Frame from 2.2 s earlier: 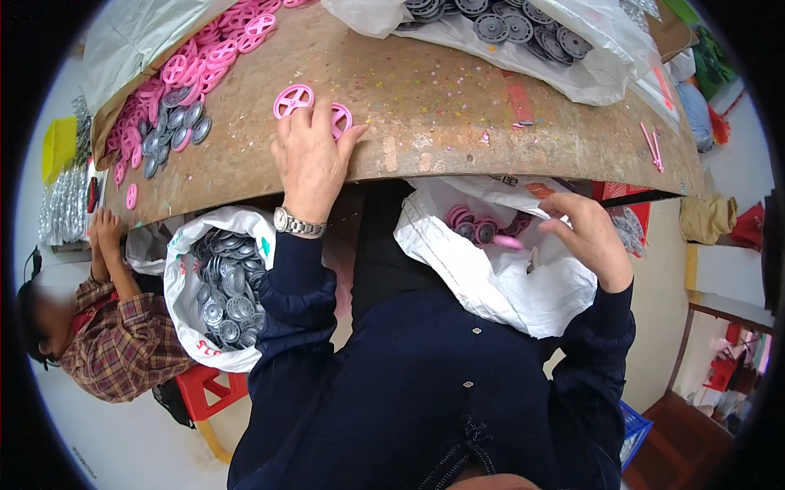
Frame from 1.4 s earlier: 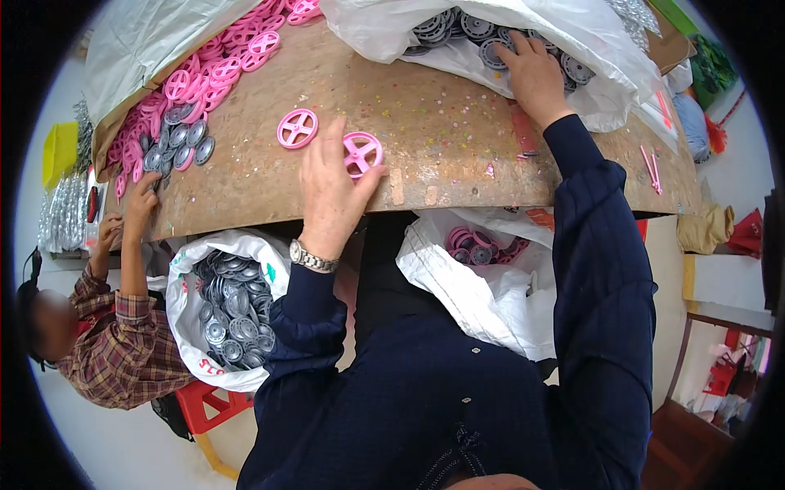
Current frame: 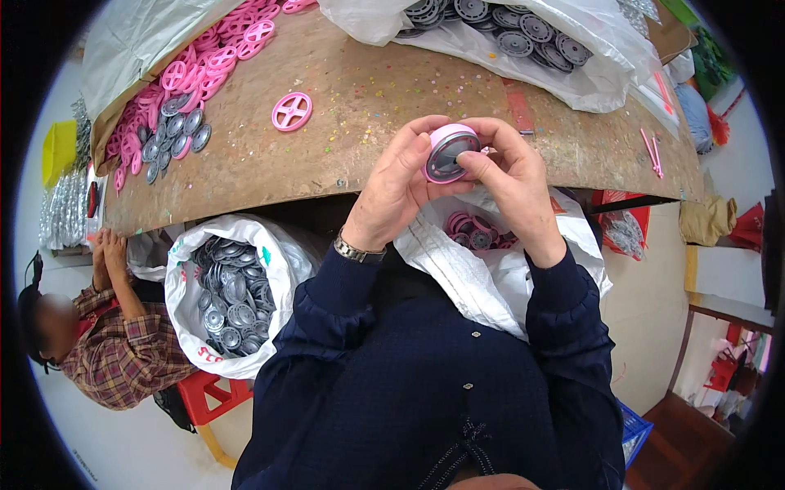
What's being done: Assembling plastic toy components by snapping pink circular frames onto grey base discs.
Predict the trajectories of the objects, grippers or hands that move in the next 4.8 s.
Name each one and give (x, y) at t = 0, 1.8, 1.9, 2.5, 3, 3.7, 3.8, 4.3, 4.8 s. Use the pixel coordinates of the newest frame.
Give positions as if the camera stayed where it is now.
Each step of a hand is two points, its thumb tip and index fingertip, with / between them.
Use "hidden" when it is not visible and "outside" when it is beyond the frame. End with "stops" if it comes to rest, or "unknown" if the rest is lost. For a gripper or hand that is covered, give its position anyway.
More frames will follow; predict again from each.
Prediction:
pink circular frame: (450, 151) (465, 184) (475, 192) hidden hidden hidden hidden hidden hidden
grey base disc: (453, 157) (466, 190) (476, 196) hidden hidden hidden hidden hidden hidden
pink circular frame: (292, 111) (292, 111) (292, 111) (301, 109) (397, 123) (418, 126) (428, 133) (451, 149) (455, 158)
grey base disc: hidden hidden hidden hidden (516, 45) (472, 117) (465, 125) (455, 154) (453, 170)
left hand: (416, 128)/(452, 120) (451, 190)/(451, 157) (434, 176)/(426, 139) (317, 113)/(281, 90) (410, 147)/(374, 91) (392, 120)/(411, 101) (391, 118)/(430, 110) (417, 131)/(445, 126) (446, 155)/(443, 147)
right hand: (463, 155)/(464, 133) (477, 182)/(476, 177) (486, 188)/(486, 182) (540, 164)/(540, 156) (533, 57)/(519, 37) (489, 120)/(486, 117) (479, 129)/(479, 125) (468, 152)/(466, 137) (460, 169)/(463, 157)

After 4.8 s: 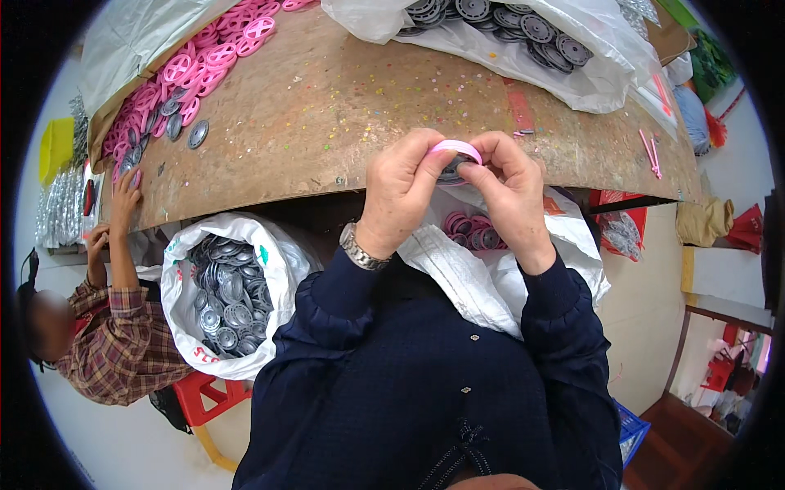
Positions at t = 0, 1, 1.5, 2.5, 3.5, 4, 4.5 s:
pink circular frame: (455, 157) (482, 183) (493, 247) hidden hidden hidden hidden
grey base disc: (454, 168) (482, 189) hidden hidden hidden hidden hidden
bunch of grey discs: hidden hidden hidden (422, 29) (449, 27) (483, 47) (453, 57)
left hand: (447, 152)/(445, 144) (477, 199)/(482, 159) (454, 120)/(454, 89) (439, 154)/(439, 137) (350, 111)/(354, 98) (379, 107)/(382, 96) (305, 56)/(295, 41)
right hand: (461, 167)/(464, 155) (492, 185)/(488, 176) (530, 228)/(533, 213) (423, 4)/outside (478, 43)/(480, 17) (498, 4)/outside (444, 46)/(448, 33)

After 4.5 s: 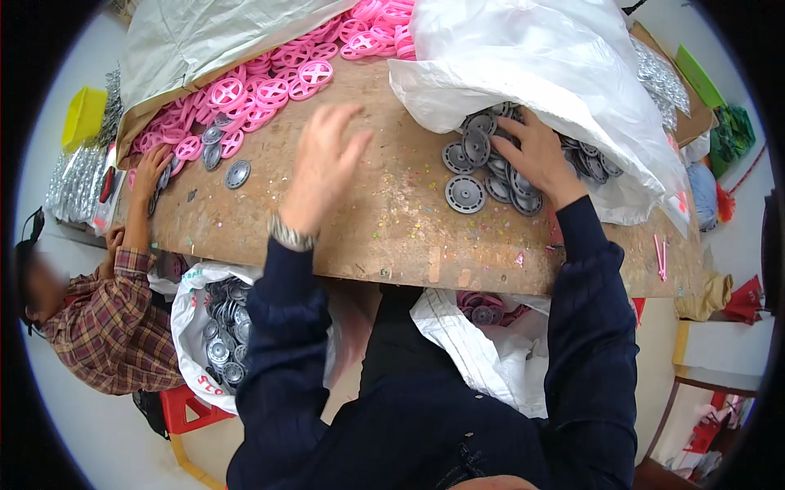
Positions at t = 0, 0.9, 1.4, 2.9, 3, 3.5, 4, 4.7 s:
bunch of pink frames: hidden (393, 33) (387, 66) (366, 116) (366, 116) (332, 120) (353, 146) (339, 132)
left hand: (365, 131)/(357, 109) (414, 13)/outside (405, 37)/(401, 37) (308, 41)/(308, 34) (326, 48)/(317, 40) (336, 82)/(343, 74) (363, 117)/(357, 96) (322, 83)/(299, 75)
right hand: (496, 140)/(500, 123) (513, 194)/(514, 177) (509, 165)/(512, 152) (511, 161)/(513, 146) (511, 158)/(513, 144) (501, 151)/(497, 126) (501, 147)/(496, 123) (506, 146)/(500, 121)

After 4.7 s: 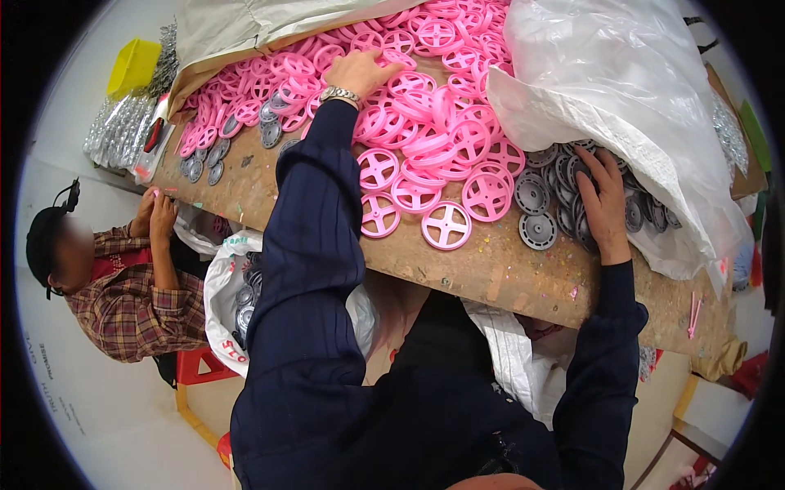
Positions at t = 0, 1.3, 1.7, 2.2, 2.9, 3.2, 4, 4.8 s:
pink circular frame: hidden (479, 194) (527, 273) (511, 267) (534, 275) (543, 284) (547, 306) (565, 358)
grey base disc: hidden hidden (608, 269) (601, 256) (574, 294) (557, 299) (550, 324) (565, 366)
left hand: (404, 69)/(378, 55) (488, 215)/(490, 135) (527, 293)/(544, 234) (507, 279)/(511, 242) (524, 285)/(531, 256) (533, 297)/(543, 265) (543, 306)/(548, 292) (546, 319)/(562, 294)
right hand: (583, 176)/(581, 149) (587, 214)/(590, 182) (541, 271)/(543, 256) (596, 253)/(618, 237) (579, 288)/(581, 270) (563, 295)/(572, 270) (551, 312)/(552, 302) (574, 357)/(576, 349)

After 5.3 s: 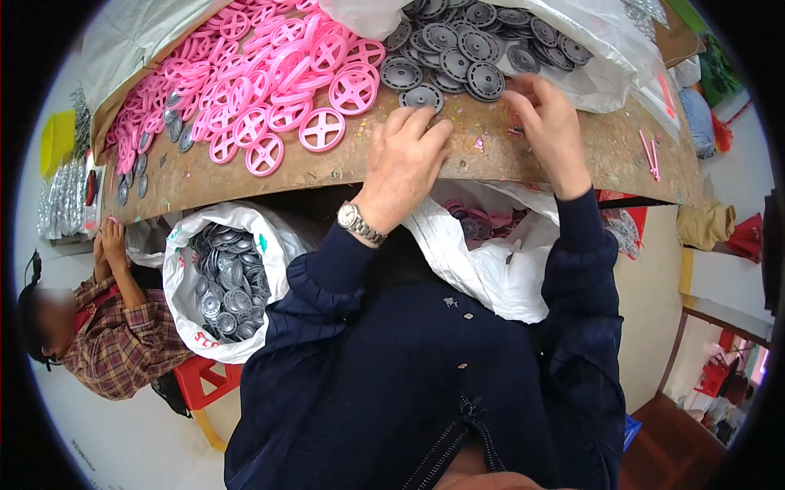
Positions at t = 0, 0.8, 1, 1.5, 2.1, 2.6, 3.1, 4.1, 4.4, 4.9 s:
pink circular frame: (353, 91) (353, 91) (358, 89) (374, 126) (385, 127) (407, 128) (428, 141) (469, 191) (512, 227) hidden
grey base disc: (485, 81) (476, 87) (438, 101) (407, 126) (416, 123) (425, 113) (433, 147) (471, 189) (511, 228) hidden
pink circular frame: (321, 129) (321, 129) (321, 129) (321, 129) (321, 129) (321, 129) (321, 129) (321, 129) (321, 129) (369, 141)
left hand: (438, 151)/(445, 122) (367, 112)/(357, 82) (366, 114)/(361, 105) (389, 152)/(386, 138) (395, 147)/(371, 97) (412, 150)/(390, 104) (415, 149)/(423, 132) (470, 210)/(462, 171) (376, 148)/(352, 119) (371, 160)/(363, 145)
right hand: (511, 95)/(519, 80) (487, 81)/(492, 86) (452, 97)/(455, 103) (412, 121)/(419, 121) (424, 119)/(425, 124) (431, 120)/(439, 110) (445, 151)/(441, 119) (480, 196)/(478, 175) (523, 231)/(522, 211) (467, 147)/(470, 131)

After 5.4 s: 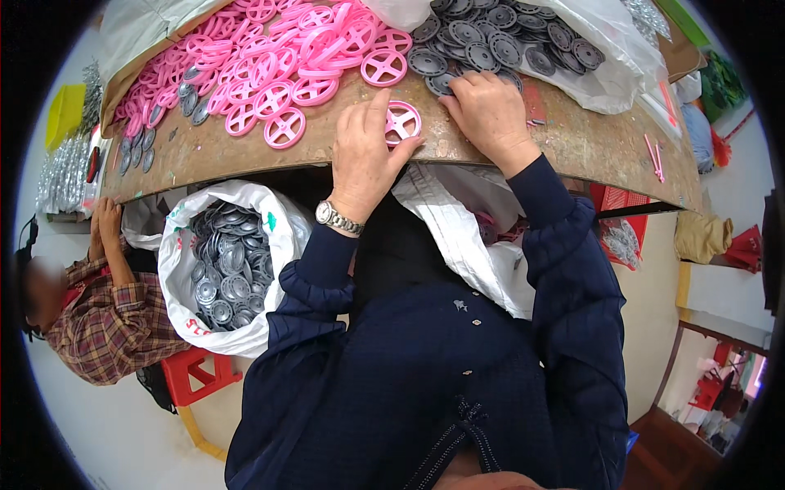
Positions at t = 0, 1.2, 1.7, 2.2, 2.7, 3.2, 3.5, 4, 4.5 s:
pink circular frame: (397, 124) (445, 137) (452, 144) (467, 162) (480, 178) (519, 225) hidden hidden hidden
grey base disc: (444, 82) (454, 128) (455, 145) (466, 170) (479, 183) (517, 230) hidden hidden hidden
pink circular frame: (383, 67) (383, 67) (383, 67) (383, 67) (383, 67) (383, 67) (386, 64) (403, 95) (416, 104)
left hand: (416, 138)/(386, 90) (446, 145)/(439, 109) (439, 146)/(447, 124) (449, 161)/(458, 153) (474, 192)/(476, 163) (428, 123)/(418, 92) (406, 82)/(386, 62) (411, 108)/(407, 85) (424, 123)/(410, 73)
right hand: (445, 99)/(459, 91) (470, 136)/(478, 134) (480, 150)/(480, 133) (479, 174)/(476, 155) (486, 177)/(482, 170) (521, 231)/(529, 218) (529, 189)/(534, 180) (498, 82)/(523, 79) (504, 84)/(526, 80)

